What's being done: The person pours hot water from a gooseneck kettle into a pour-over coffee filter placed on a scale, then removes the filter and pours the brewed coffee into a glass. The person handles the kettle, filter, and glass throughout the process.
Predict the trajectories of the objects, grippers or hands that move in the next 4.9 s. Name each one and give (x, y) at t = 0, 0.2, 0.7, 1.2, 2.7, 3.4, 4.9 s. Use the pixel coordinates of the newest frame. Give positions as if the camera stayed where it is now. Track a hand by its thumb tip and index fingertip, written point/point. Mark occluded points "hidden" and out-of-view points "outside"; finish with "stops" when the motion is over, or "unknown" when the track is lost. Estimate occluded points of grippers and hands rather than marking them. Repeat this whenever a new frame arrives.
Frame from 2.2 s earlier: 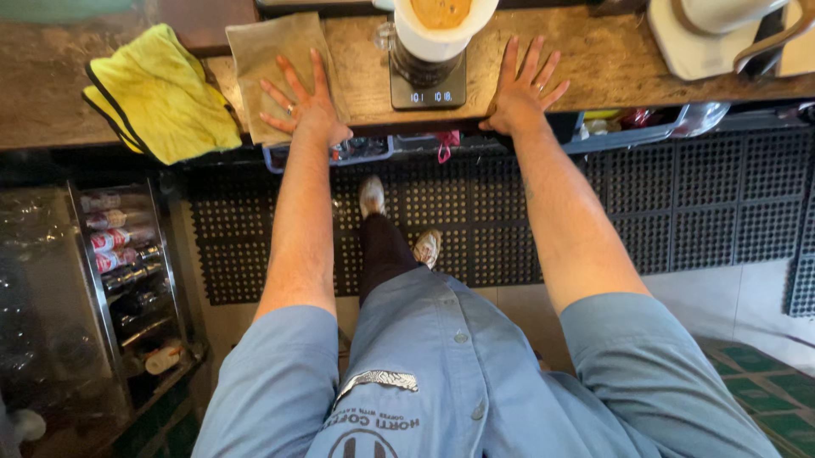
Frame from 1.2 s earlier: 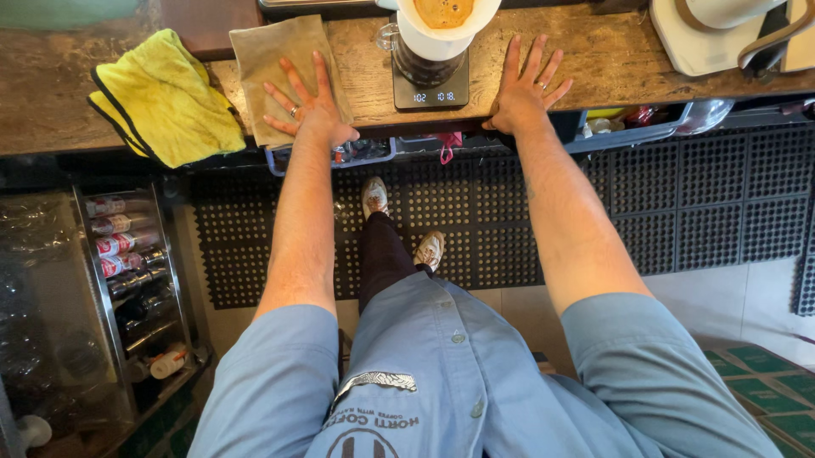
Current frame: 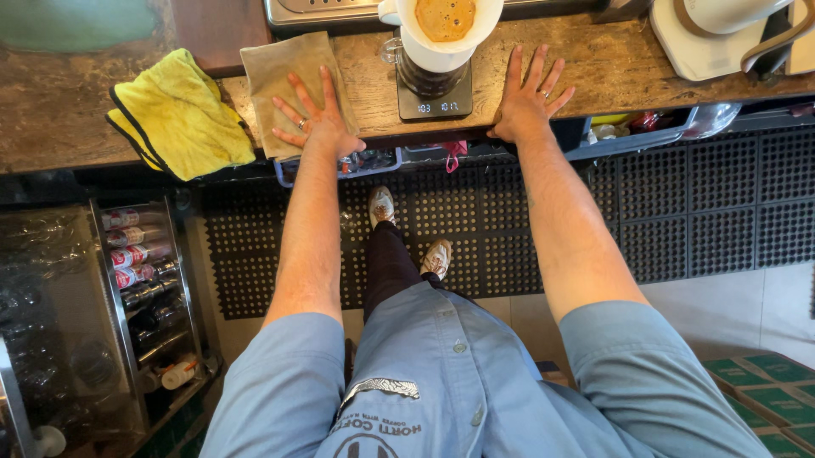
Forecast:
left hand: (364, 150)/(322, 67) (364, 151)/(320, 70) (374, 154)/(332, 70) (377, 155)/(336, 71) (379, 152)/(337, 70) stops
right hand: (490, 136)/(523, 46) (490, 137)/(521, 46) (497, 140)/(534, 50) (503, 142)/(540, 51) stops

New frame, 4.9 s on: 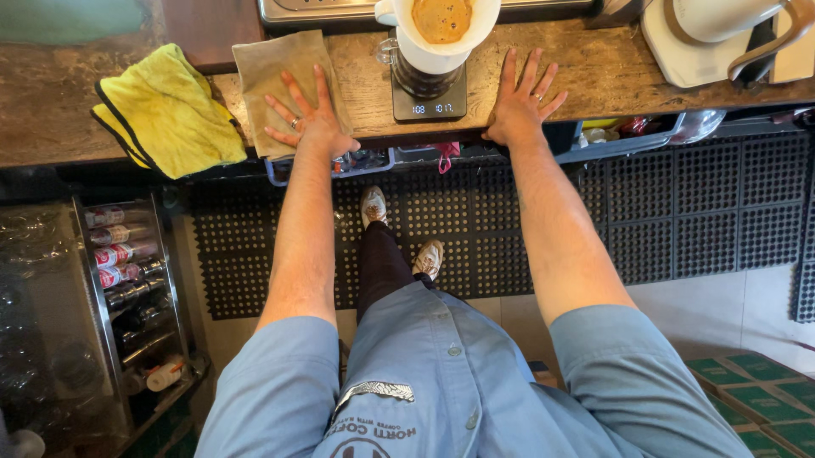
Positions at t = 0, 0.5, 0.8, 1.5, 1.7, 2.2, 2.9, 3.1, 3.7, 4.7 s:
white gooseneck kettle with wooden handle: (722, 15) (722, 15) (722, 15) (722, 15) (708, 11) (751, 19) (668, 196) (596, 206) (503, 191) (534, 179)
left hand: (359, 149)/(315, 66) (359, 150)/(314, 67) (359, 149)/(315, 65) (361, 153)/(315, 73) (361, 154)/(316, 74) (362, 159)/(319, 80) (362, 153)/(317, 73) (362, 154)/(317, 73) (335, 148)/(322, 123) (516, 239)/(545, 178)
right hand: (485, 138)/(517, 49) (486, 139)/(516, 50) (487, 139)/(519, 46) (777, 23)/(788, 28) (772, 15)/(767, 17) (812, 39)/(790, 55) (703, 220)/(699, 233) (642, 237)/(644, 256) (554, 231)/(565, 255) (545, 231)/(556, 242)

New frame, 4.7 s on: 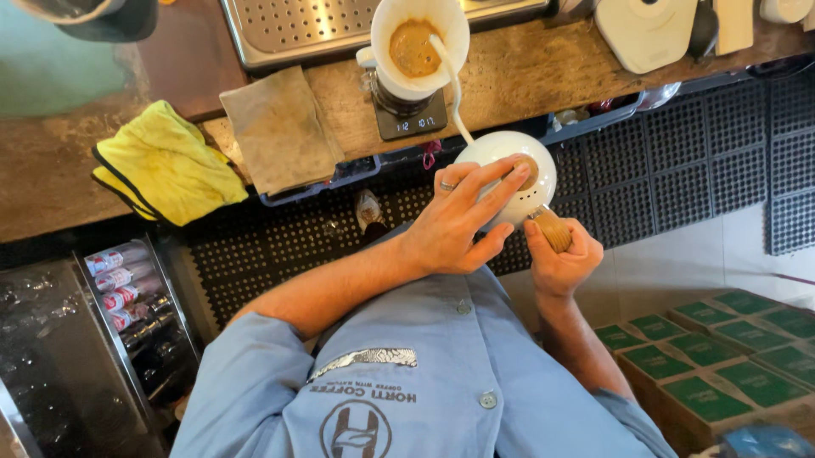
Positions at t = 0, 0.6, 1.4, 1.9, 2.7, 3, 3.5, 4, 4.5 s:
white gooseneck kettle with wooden handle: (507, 177) (509, 176) (511, 175) (514, 179) (523, 182) (524, 180) (535, 186) (524, 180) (537, 174)
left hand: (501, 231)/(520, 171) (506, 235)/(517, 165) (508, 232)/(516, 159) (508, 233)/(517, 158) (514, 235)/(521, 157) (518, 234)/(529, 155) (524, 241)/(538, 162) (518, 239)/(528, 156) (530, 231)/(542, 150)
right hand: (530, 218)/(541, 227) (532, 213)/(546, 227) (534, 213)/(549, 229) (537, 213)/(551, 229) (546, 215)/(565, 234) (550, 213)/(567, 235) (559, 219)/(576, 239) (549, 215)/(566, 233) (560, 210)/(575, 226)

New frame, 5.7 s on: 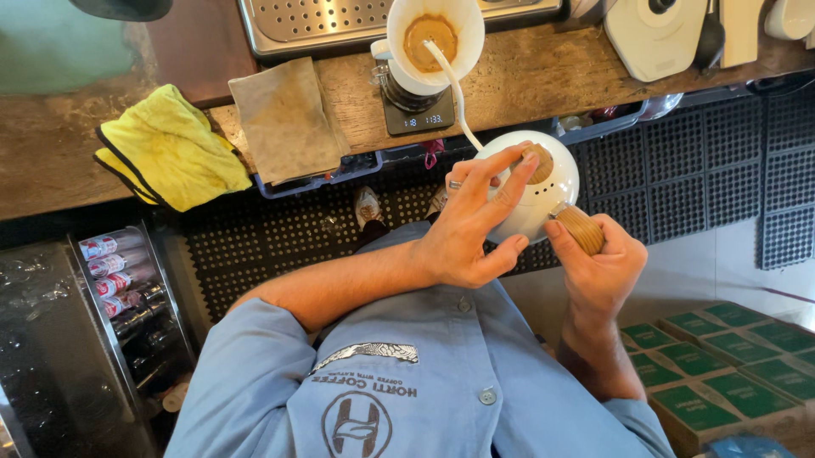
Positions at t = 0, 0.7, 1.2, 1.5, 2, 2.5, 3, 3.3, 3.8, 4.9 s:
white gooseneck kettle with wooden handle: (525, 184) (531, 168) (535, 184) (530, 197) (518, 187) (516, 165) (533, 168) (540, 180) (537, 200) (514, 173)
left hand: (519, 244)/(529, 159) (527, 228)/(541, 140) (525, 243)/(543, 157) (522, 255)/(538, 172) (512, 248)/(523, 159) (514, 228)/(521, 136) (528, 227)/(542, 137) (535, 240)/(553, 152) (528, 261)/(546, 177) (513, 237)/(518, 148)
right hand: (552, 220)/(567, 235) (557, 204)/(570, 219) (558, 220)/(573, 235) (556, 232)/(568, 246) (548, 222)/(562, 237) (544, 203)/(560, 217) (561, 204)/(572, 217) (566, 218)/(578, 233) (565, 235)/(578, 251) (544, 209)/(559, 224)

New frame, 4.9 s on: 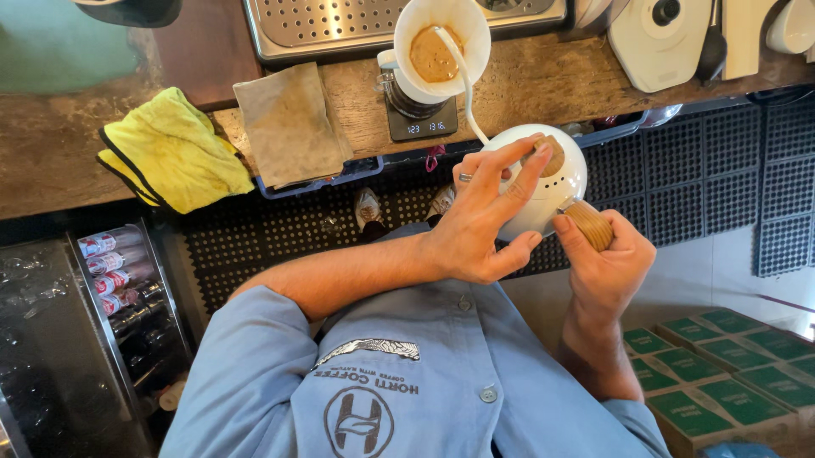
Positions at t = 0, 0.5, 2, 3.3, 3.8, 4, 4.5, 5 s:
white gooseneck kettle with wooden handle: (532, 178) (545, 179) (545, 185) (540, 182) (549, 189) (549, 196) (535, 198) (525, 182)
left hand: (531, 242)/(542, 153) (543, 240)/(561, 150) (541, 248)/(558, 159) (541, 248)/(551, 155) (545, 255)/(562, 165) (544, 260)/(562, 171) (531, 262)/(542, 172) (528, 249)/(534, 155)
right hand: (560, 215)/(574, 230) (572, 215)/(585, 229) (572, 220)/(584, 234) (567, 218)/(580, 231) (573, 225)/(586, 240) (573, 230)/(587, 245) (561, 232)/(576, 248) (553, 217)/(566, 229)

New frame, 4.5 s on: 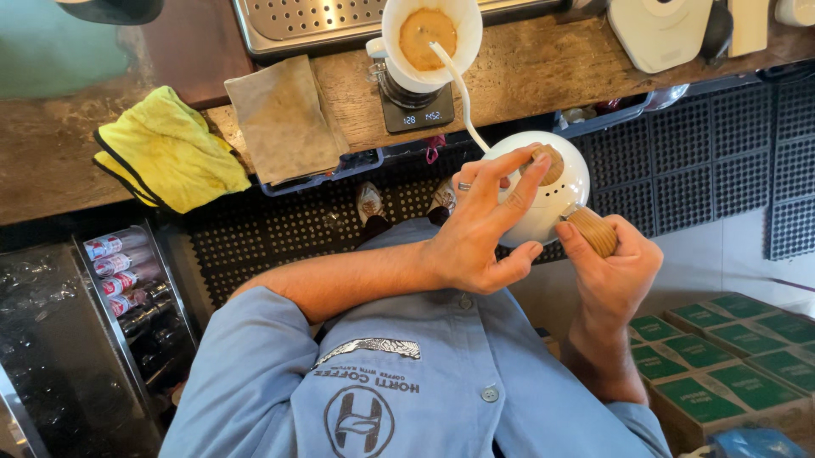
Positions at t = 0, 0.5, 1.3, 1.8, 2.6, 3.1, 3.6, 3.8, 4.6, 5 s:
white gooseneck kettle with wooden handle: (535, 187) (525, 171) (550, 185) (538, 201) (509, 167) (525, 157) (553, 180) (555, 191) (513, 200) (510, 184)
left hand: (533, 252)/(541, 159) (528, 239)/(532, 142) (546, 251)/(563, 158) (534, 268)/(549, 178) (510, 235)/(508, 137) (524, 223)/(532, 123) (549, 248)/(571, 152) (550, 261)/(571, 168) (513, 269)/(518, 178) (513, 251)/(512, 158)
right hand: (563, 221)/(579, 237) (555, 206)/(568, 218) (576, 221)/(589, 234) (566, 236)/(579, 246) (540, 203)/(557, 217) (555, 196)/(571, 212) (580, 219)/(595, 234) (581, 229)/(593, 239) (547, 233)/(562, 245) (541, 217)/(558, 231)

